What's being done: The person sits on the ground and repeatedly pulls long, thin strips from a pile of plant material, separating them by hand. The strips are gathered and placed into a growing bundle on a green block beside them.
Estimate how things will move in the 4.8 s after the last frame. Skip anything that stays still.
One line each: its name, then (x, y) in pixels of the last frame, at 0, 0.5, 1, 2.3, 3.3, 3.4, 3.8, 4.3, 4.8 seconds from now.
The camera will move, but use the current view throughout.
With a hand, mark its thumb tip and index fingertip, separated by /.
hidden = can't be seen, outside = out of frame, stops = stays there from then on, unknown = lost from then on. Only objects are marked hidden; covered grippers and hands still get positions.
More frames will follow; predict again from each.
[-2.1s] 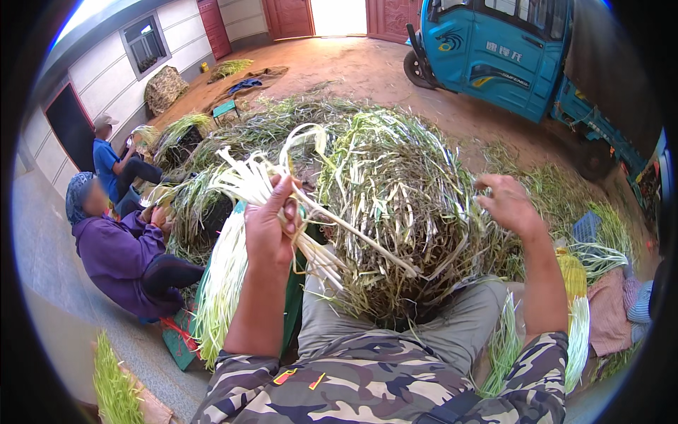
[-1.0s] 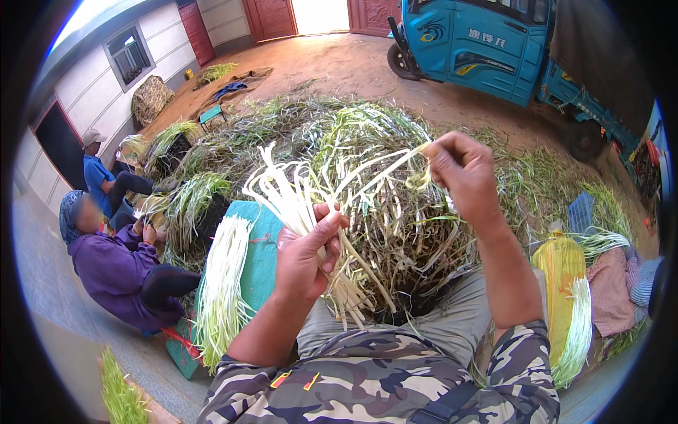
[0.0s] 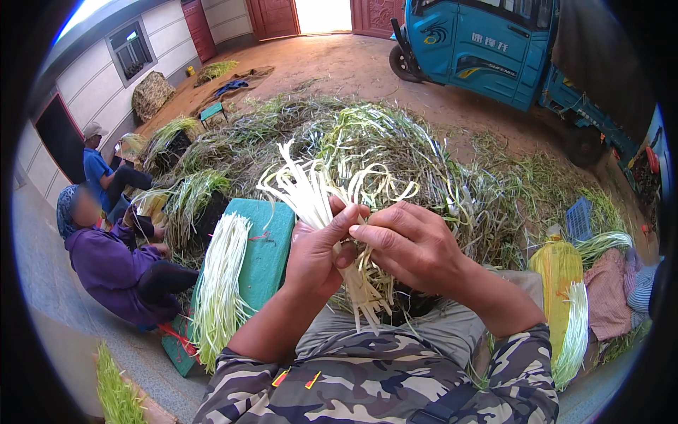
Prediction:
bunch of pale yellow chive stalks: (311, 204) (300, 198) (241, 184) (212, 178) (272, 146) (273, 146) (265, 150) (287, 171) (297, 190)
single pale chive stalk: (355, 217) (357, 220) (329, 195) (272, 179) (333, 169) (336, 169) (348, 165) (422, 95) (332, 207)
left hand: (346, 209)/(341, 206) (343, 206)/(332, 199) (259, 167)/(259, 165) (196, 145)/(207, 138) (272, 117)/(285, 114) (275, 118)/(288, 115) (271, 118)/(284, 112) (301, 148)/(311, 143) (304, 175)/(316, 166)
right hand: (377, 252)/(359, 232) (391, 250)/(384, 241) (443, 250)/(438, 242) (502, 206)/(500, 196) (399, 271)/(384, 257) (399, 269)/(388, 254) (411, 249)/(401, 268) (463, 165)/(441, 183) (365, 245)/(368, 246)

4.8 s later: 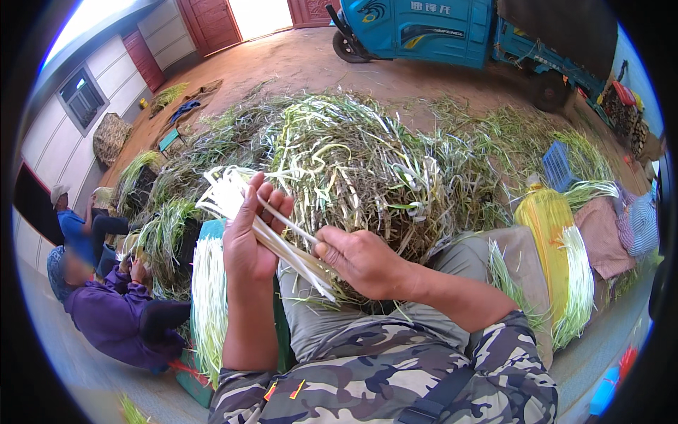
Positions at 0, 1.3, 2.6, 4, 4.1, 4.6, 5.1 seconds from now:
bunch of pale yellow chive stalks: (242, 207) (204, 215) (232, 204) (259, 186) (260, 184) (251, 167) (256, 113)
left hand: (243, 190)/(256, 177) (192, 195)/(199, 176) (225, 186)/(233, 170) (284, 171)/(289, 165) (285, 167)/(290, 162) (269, 147)/(284, 148) (238, 180)/(228, 157)
right hand: (319, 247)/(324, 246) (418, 210)/(428, 196) (390, 290)/(411, 269) (318, 245)/(321, 240) (319, 241)/(330, 248) (307, 204)/(319, 221) (299, 124)/(311, 138)

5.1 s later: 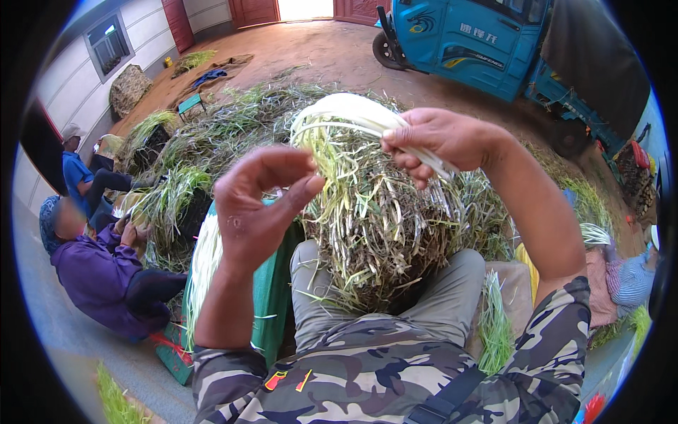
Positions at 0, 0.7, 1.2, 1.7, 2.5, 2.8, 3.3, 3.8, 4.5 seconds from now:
bunch of pale yellow chive stalks: (339, 109) (348, 102) (305, 123) (287, 100) (332, 29) (328, 37) (331, 48) (271, 36) (386, 14)
left hand: (319, 180)/(309, 151) (370, 108)/(373, 98) (409, 78)/(398, 42) outside unknown
right hand: (384, 135)/(389, 151) (453, 65)/(418, 79) (421, 4)/(408, 15) outside (379, 151)/(377, 130) (388, 146)/(378, 131) (395, 162)/(392, 158) (522, 113)/(505, 97) (336, 76)/outside

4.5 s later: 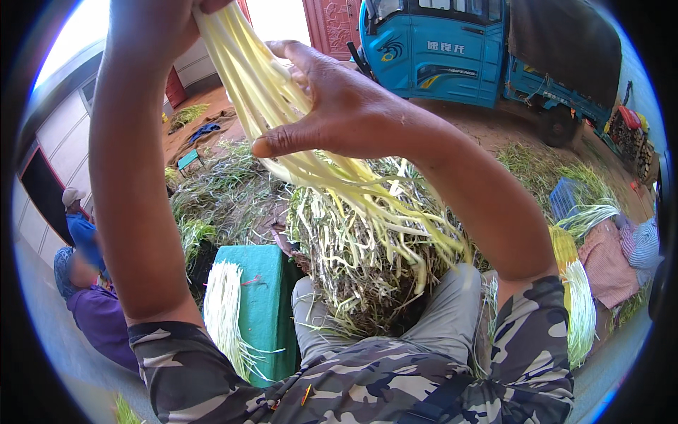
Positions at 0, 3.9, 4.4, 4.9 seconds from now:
bunch of pale yellow chive stalks: (270, 101) (165, 58) (170, 80) (202, 96)
right hand: (252, 153)/(265, 58) (363, 248)/(351, 228) (421, 185)/(437, 169) (346, 143)/(342, 89)

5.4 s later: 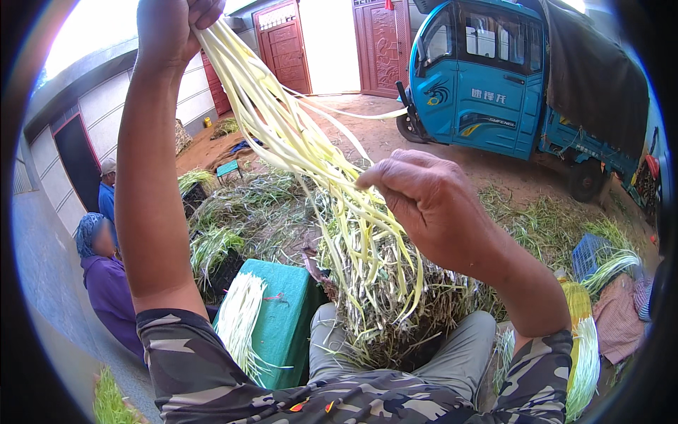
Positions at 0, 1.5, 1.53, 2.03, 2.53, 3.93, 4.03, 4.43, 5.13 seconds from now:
bunch of pale yellow chive stalks: (281, 125) (294, 119) (294, 120) (301, 108) (322, 100) (261, 103) (257, 99) (287, 99) (312, 106)
left hand: outside outside outside outside outside outside outside/(124, 0) outside outside/(143, 0)
right hand: (384, 194)/(367, 184) (388, 238)/(384, 216) (383, 241)/(378, 220) (382, 202)/(384, 177) (392, 168)/(398, 147) (433, 311)/(426, 299) (421, 307)/(411, 292) (369, 225)/(363, 199) (353, 168)/(351, 162)

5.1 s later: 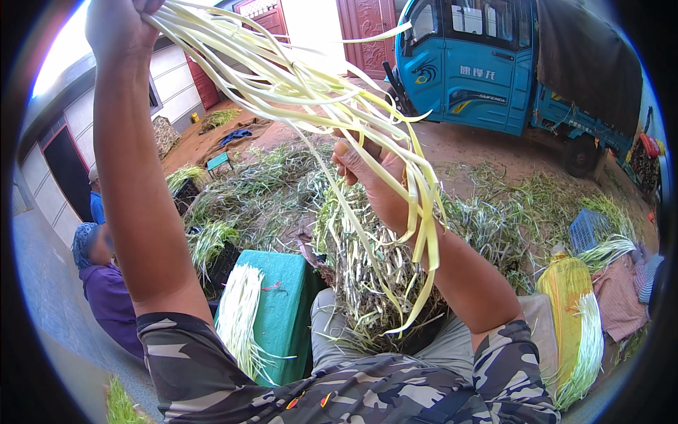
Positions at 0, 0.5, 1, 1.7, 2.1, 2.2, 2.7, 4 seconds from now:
bunch of pale yellow chive stalks: (291, 85) (291, 84) (289, 90) (235, 75) (211, 77) (205, 76) (202, 78) (224, 106)
right hand: (338, 145)/(336, 140) (334, 144)/(335, 139) (355, 134)/(337, 126) (386, 291)/(374, 280) (412, 270)/(416, 258) (412, 261)/(420, 246) (373, 242)/(365, 204) (365, 184)/(352, 175)

